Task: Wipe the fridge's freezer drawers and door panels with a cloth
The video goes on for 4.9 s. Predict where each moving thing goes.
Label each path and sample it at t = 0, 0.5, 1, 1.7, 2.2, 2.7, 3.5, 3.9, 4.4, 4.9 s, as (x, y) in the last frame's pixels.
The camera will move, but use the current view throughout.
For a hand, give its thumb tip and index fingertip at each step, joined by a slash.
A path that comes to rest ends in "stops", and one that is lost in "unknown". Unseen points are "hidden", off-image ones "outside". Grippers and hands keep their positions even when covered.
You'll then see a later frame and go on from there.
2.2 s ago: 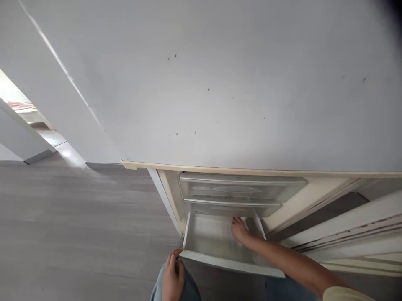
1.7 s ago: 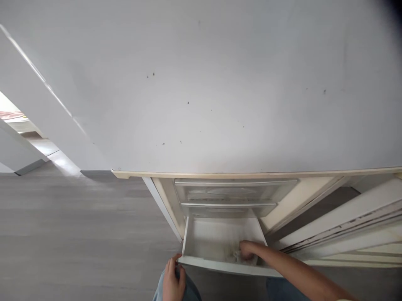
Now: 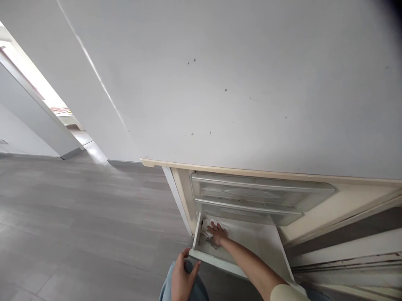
white cloth: (211, 234) (229, 247) (254, 265) (225, 254) (262, 270) (234, 259) (195, 243) (209, 262) (276, 281) (285, 264)

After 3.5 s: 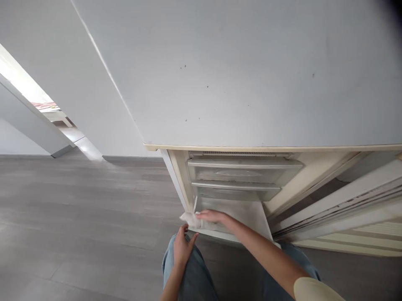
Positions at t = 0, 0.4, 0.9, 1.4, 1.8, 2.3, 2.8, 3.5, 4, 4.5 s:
white cloth: (192, 220) (205, 234) (259, 242) (266, 230) (265, 226) (259, 211) (267, 220) (235, 207) (219, 209) (237, 213)
white freezer drawer with clear front: (231, 222) (233, 222) (232, 221) (233, 218) (233, 211) (227, 206) (231, 206) stops
left hand: (194, 234)/(188, 228) (194, 234)/(189, 227) (195, 232)/(188, 226) (198, 230)/(190, 226) (199, 216)/(191, 213) (200, 204)/(200, 204) (187, 233)/(184, 225) (186, 237)/(179, 232) (185, 238)/(179, 233) (184, 241)/(178, 235)
right hand: (195, 223)/(196, 226) (214, 238)/(209, 234) (267, 250)/(255, 243) (274, 242)/(270, 233) (265, 226)/(268, 225) (258, 208)/(262, 207) (265, 215)/(270, 214) (227, 204)/(234, 201) (215, 214)/(212, 206) (245, 218)/(237, 214)

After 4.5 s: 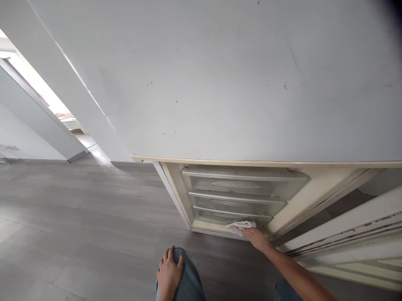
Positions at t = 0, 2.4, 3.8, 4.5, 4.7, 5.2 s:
white cloth: (240, 227) hidden (177, 184) (191, 211) (193, 214) (202, 225)

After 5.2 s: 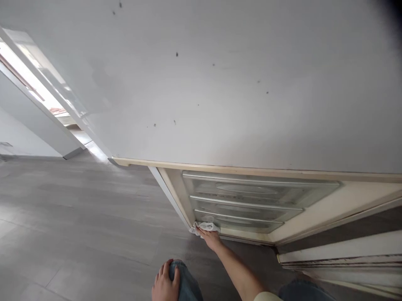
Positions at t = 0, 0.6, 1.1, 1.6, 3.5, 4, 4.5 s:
white cloth: (203, 227) (231, 234) (264, 240) (271, 251) (289, 228) (275, 239) (293, 262)
left hand: (175, 267)/(173, 261) (178, 259)/(176, 255) (179, 255)/(177, 251) (179, 248)/(176, 246) unknown
right hand: (207, 236)/(197, 229) (235, 242)/(223, 232) (267, 246)/(254, 237) (275, 246)/(266, 242) (283, 236)/(276, 224) (268, 246)/(266, 236) (307, 265)/(300, 262)

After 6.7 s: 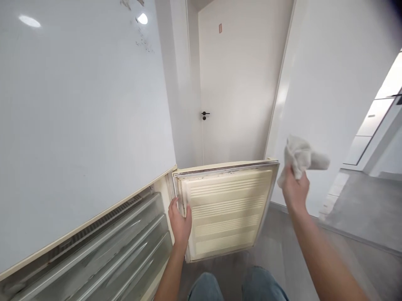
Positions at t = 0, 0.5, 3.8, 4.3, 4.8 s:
white cloth: (301, 157) (196, 170) (296, 185) (253, 182) (201, 202)
cream ribbed freezer door: (226, 211) (236, 223) hidden hidden (224, 212)
left hand: (188, 205)/(178, 197) (194, 211)/(182, 202) unknown
right hand: (287, 166)/(287, 164) (183, 180)/(183, 168) (302, 181)/(298, 178) (232, 185)/(239, 173) (191, 212)/(189, 199)

